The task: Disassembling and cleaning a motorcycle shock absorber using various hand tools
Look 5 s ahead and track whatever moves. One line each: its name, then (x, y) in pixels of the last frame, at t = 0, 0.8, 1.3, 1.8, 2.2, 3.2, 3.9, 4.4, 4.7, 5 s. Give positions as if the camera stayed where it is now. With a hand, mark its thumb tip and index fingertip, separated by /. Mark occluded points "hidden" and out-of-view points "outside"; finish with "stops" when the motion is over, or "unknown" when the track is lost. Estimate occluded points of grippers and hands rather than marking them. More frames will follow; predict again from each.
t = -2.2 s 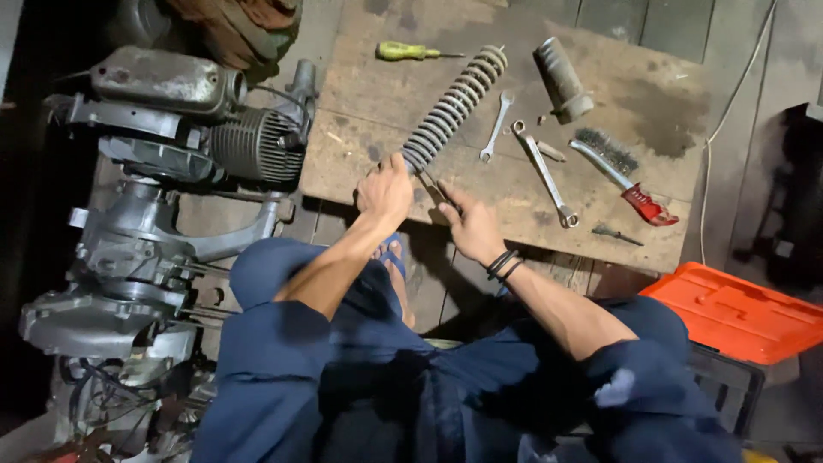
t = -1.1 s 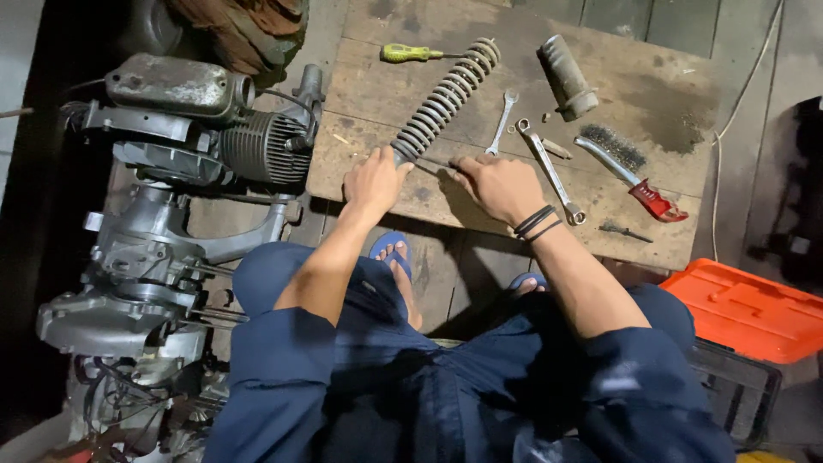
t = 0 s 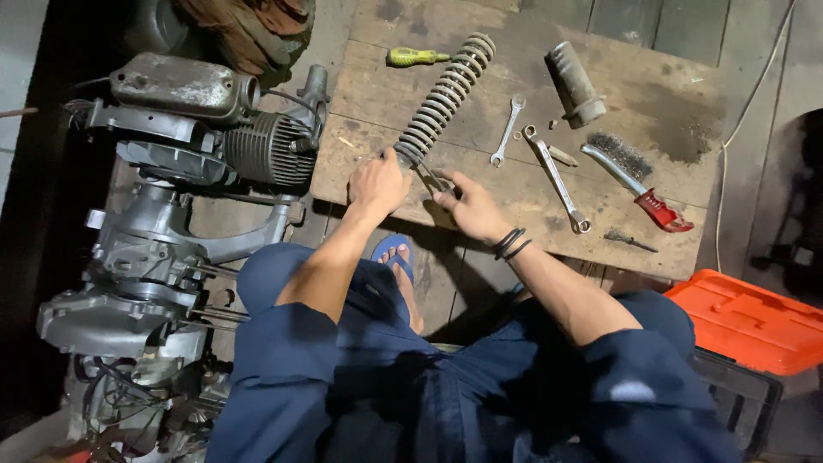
coil spring shock absorber: (435, 113) (437, 117) (441, 121) (490, 118) (511, 128) (585, 172) (627, 176) (645, 182) (652, 184) (621, 166)
black-handled screwdriver: (444, 185) (501, 157) (494, 170) (499, 180) (490, 205) (491, 187) stops
left hand: (412, 175)/(389, 161) (436, 183)/(422, 179) (430, 185)/(417, 179) (463, 207)/(461, 191) (484, 222)/(488, 211) (501, 236)/(489, 215) (532, 227)/(518, 215) (541, 232)/(539, 196) (526, 215)/(516, 201) (506, 203)/(496, 175)
right hand: (431, 195)/(432, 175) (488, 170)/(503, 148) (489, 180)/(495, 164) (492, 186)/(507, 181) (487, 205)/(504, 194) (673, 138)/(624, 121) (706, 187)/(653, 138) (752, 182)/(705, 140) (740, 197)/(720, 139) (759, 154)/(674, 143)

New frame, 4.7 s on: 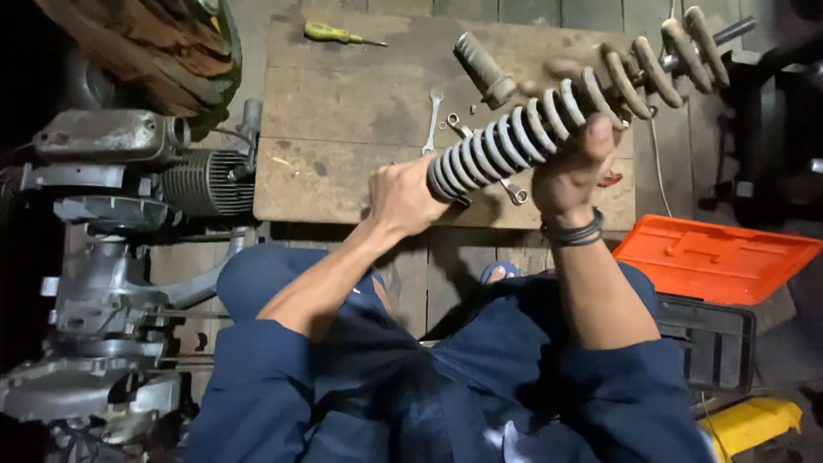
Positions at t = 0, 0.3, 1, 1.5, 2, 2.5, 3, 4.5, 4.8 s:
coil spring shock absorber: (540, 131) (514, 122) (435, 114) (395, 134) (393, 137) (389, 132) stops
black-handled screwdriver: (460, 199) (460, 199) (460, 199) (427, 179) (397, 182) (384, 181) (376, 159) (366, 164) (364, 167)
left hand: (449, 189)/(438, 178) (434, 184)/(417, 158) (400, 198)/(392, 190) (361, 191)/(350, 187) (363, 192)/(344, 175) (358, 185)/(341, 172) (358, 184)/(340, 173) (363, 185)/(339, 174) (359, 185)/(346, 178)
right hand: (598, 119)/(577, 75) (600, 76)/(543, 88) (493, 92)/(464, 87) (446, 196)/(453, 177) (411, 197)/(412, 185) (408, 197)/(397, 182) (407, 182)/(414, 169) (391, 171)/(409, 167) (381, 182)/(384, 192)

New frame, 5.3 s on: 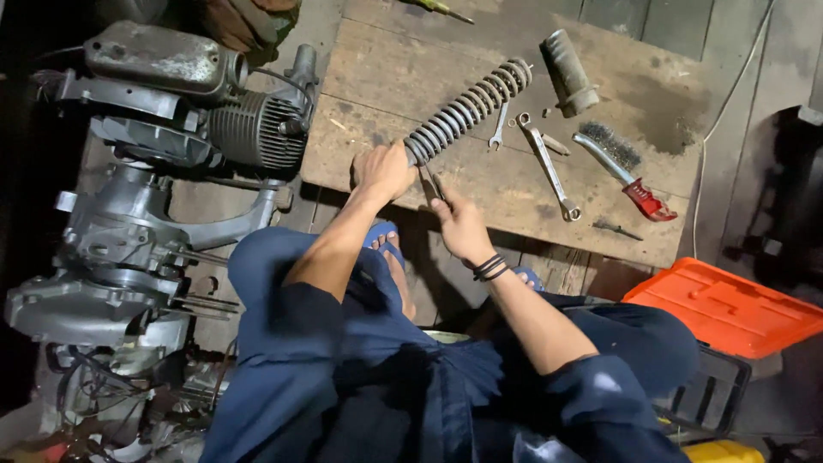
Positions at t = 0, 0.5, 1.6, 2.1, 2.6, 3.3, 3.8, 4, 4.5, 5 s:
black-handled screwdriver: (437, 192) (462, 178) (459, 165) (457, 148) (441, 179) (445, 189) (444, 150) (451, 154) (444, 175) (438, 184)
right hand: (433, 199)/(430, 182) (461, 192)/(468, 167) (452, 171)/(448, 170) (458, 167)/(455, 164) (446, 193)/(450, 201) (449, 191)/(455, 194) (448, 155)/(445, 150) (451, 166)/(455, 164) (442, 183)/(444, 181) (443, 187)/(439, 193)

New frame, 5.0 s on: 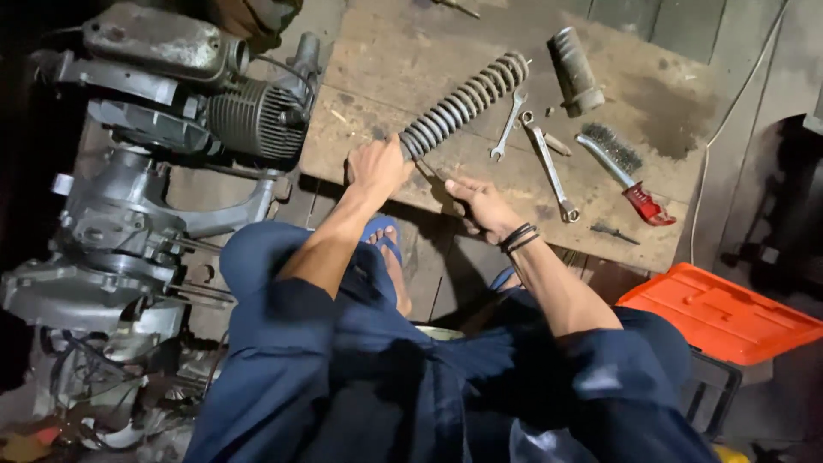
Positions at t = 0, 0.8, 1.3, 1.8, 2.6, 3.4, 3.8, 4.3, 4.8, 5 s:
coil spring shock absorber: (453, 113) (450, 111) (454, 116) (478, 132) (530, 102) (583, 151) (552, 131) (484, 90) (523, 95) (530, 102)
black-handled screwdriver: (442, 183) (447, 159) (449, 176) (469, 190) (530, 200) stops
left hand: (414, 161)/(393, 141) (411, 162)/(396, 151) (416, 167)/(399, 160) (431, 179)/(414, 168) (470, 178)/(457, 168) (515, 224)/(501, 198) (503, 209)/(493, 215) (473, 170)/(459, 179) (464, 170)/(447, 149) (464, 173)/(452, 149)
right hand: (447, 186)/(443, 190) (471, 168)/(462, 157) (452, 181)/(466, 186) (479, 193)/(479, 202) (573, 117)/(567, 81) (601, 147)/(563, 129) (586, 114)/(552, 106) (583, 199)/(600, 188) (530, 199)/(543, 184) (517, 195)/(539, 183)

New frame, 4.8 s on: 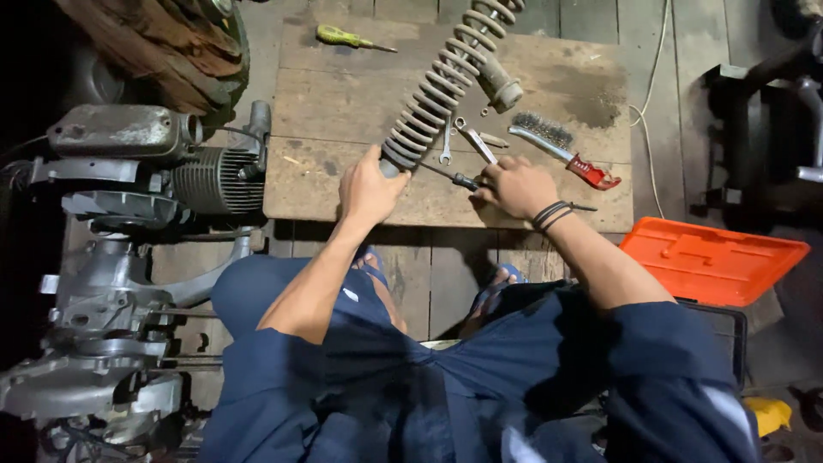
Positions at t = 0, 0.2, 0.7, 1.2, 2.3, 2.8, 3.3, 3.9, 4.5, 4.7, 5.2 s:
coil spring shock absorber: (437, 98) (445, 103) (426, 96) (408, 80) (413, 80) (430, 83) (434, 81) (434, 78) (421, 98) (410, 99) (411, 100)
long double-ended ring wrench: (484, 149) (484, 149) (490, 149) (490, 145) (433, 106) (501, 67) (503, 58) (428, 106) (531, 71) (447, 88) (533, 53)
left hand: (405, 175)/(387, 161) (406, 178)/(391, 160) (402, 175)/(384, 157) (400, 166)/(381, 154) (410, 168)/(401, 160) (404, 172)/(389, 152) (398, 164)/(385, 143) (381, 155)/(369, 132) (356, 145)/(355, 125) (350, 145)/(349, 123) (348, 141)/(347, 127)
right hand: (480, 191)/(489, 176) (466, 190)/(484, 175) (521, 170)/(523, 165) (502, 177)/(515, 156) (464, 146)/(461, 143) (496, 123)/(488, 117) (508, 118)/(502, 136) (450, 143)/(473, 154) (504, 119)/(494, 127) (462, 131)/(478, 146) (498, 109)/(494, 127)

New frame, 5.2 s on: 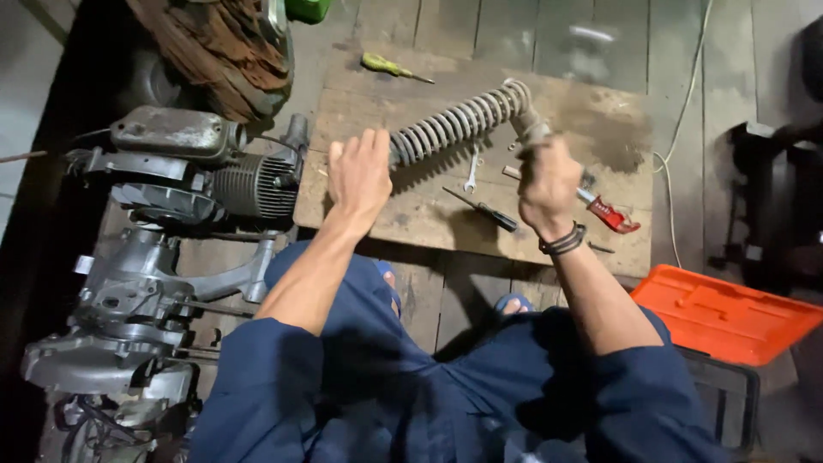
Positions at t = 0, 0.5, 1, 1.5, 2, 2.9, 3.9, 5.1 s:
coil spring shock absorber: (444, 130) (446, 129) (441, 147) (441, 141) (445, 145) (474, 137) (443, 133) (451, 136)
long double-ended ring wrench: (566, 103) (533, 116) (504, 127) (591, 138) (644, 139) (516, 113) (552, 108) (532, 122)
left hand: (380, 161)/(382, 149) (378, 162)/(381, 150) (376, 151)/(379, 155) (369, 150)/(373, 149) (371, 159)/(375, 154) (423, 220)/(420, 208) (431, 207)/(422, 204) (424, 216)/(418, 210)
right hand: (526, 146)/(521, 162) (540, 149)/(526, 164) (522, 151)/(529, 169) (588, 137)/(567, 147) (561, 147)/(550, 159) (539, 162)/(544, 160) (549, 130)/(539, 150) (535, 143)/(524, 163)

